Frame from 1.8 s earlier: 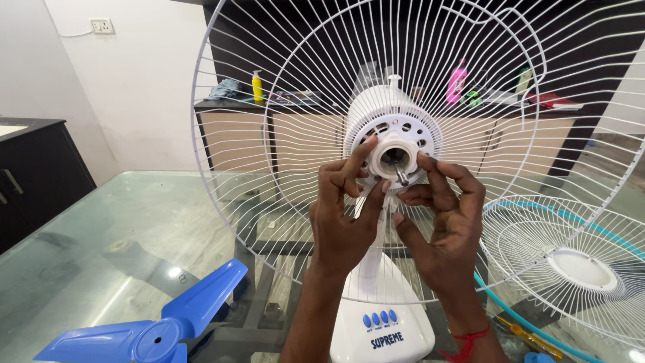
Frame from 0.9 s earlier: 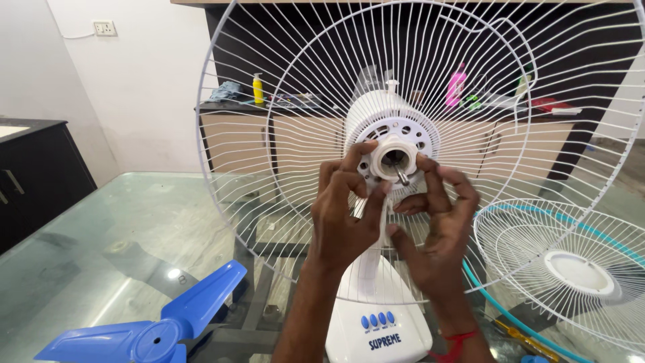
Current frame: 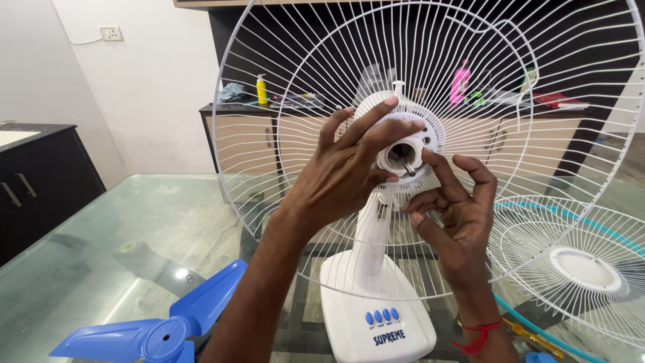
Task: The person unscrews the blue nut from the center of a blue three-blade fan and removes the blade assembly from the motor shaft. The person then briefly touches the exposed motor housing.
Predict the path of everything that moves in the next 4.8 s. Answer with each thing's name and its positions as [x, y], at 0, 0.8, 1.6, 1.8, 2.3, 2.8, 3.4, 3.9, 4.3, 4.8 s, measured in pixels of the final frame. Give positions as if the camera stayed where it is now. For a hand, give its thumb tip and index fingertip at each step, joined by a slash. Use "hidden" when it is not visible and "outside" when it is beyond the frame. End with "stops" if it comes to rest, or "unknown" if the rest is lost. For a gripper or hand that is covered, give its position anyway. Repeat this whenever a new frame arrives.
left hand: [396, 187]/[409, 129] [398, 163]/[390, 151] [408, 177]/[389, 132] [416, 176]/[385, 137] [407, 192]/[373, 142] [390, 202]/[362, 161] [395, 208]/[370, 151] [386, 210]/[372, 142] [382, 208]/[367, 157] [383, 212]/[369, 147]
right hand: [415, 216]/[455, 160] [413, 214]/[452, 171] [407, 209]/[454, 165] [405, 213]/[451, 163] [412, 209]/[450, 180] [405, 210]/[451, 166] [409, 209]/[445, 176] [420, 205]/[435, 186] [413, 209]/[440, 173] [405, 211]/[423, 190]

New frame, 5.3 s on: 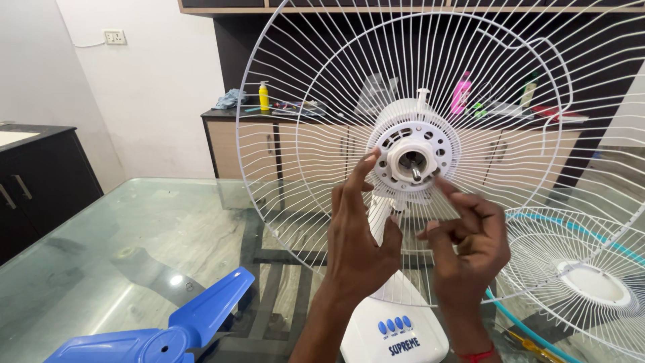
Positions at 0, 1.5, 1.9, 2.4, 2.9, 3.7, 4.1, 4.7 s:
left hand: [390, 218]/[368, 156] [401, 228]/[383, 156] [402, 224]/[380, 166] [389, 223]/[380, 158] [383, 227]/[376, 155] [384, 230]/[374, 157] [379, 223]/[364, 153] [374, 222]/[363, 160]
right hand: [435, 220]/[457, 198] [426, 229]/[441, 207] [418, 222]/[444, 193] [413, 229]/[438, 205] [425, 225]/[445, 204] [423, 226]/[446, 202] [440, 217]/[461, 196] [436, 221]/[460, 196]

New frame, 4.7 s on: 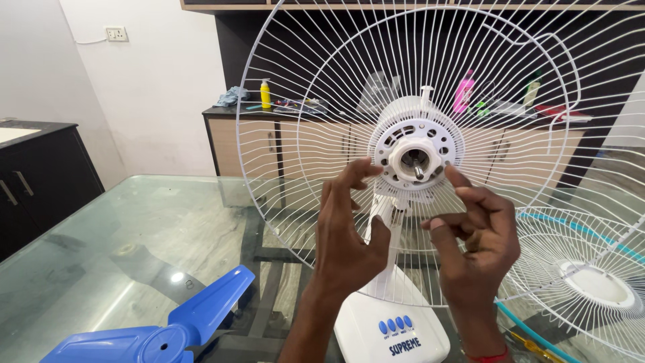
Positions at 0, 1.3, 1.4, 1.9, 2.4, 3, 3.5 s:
left hand: [375, 220]/[365, 157] [387, 220]/[378, 159] [388, 220]/[375, 147] [390, 222]/[382, 159] [395, 225]/[382, 159] [391, 223]/[382, 153] [388, 228]/[383, 152]
right hand: [438, 219]/[463, 194] [431, 221]/[454, 196] [432, 219]/[447, 202] [421, 228]/[452, 189] [426, 221]/[452, 189] [422, 220]/[445, 191] [433, 217]/[447, 198]

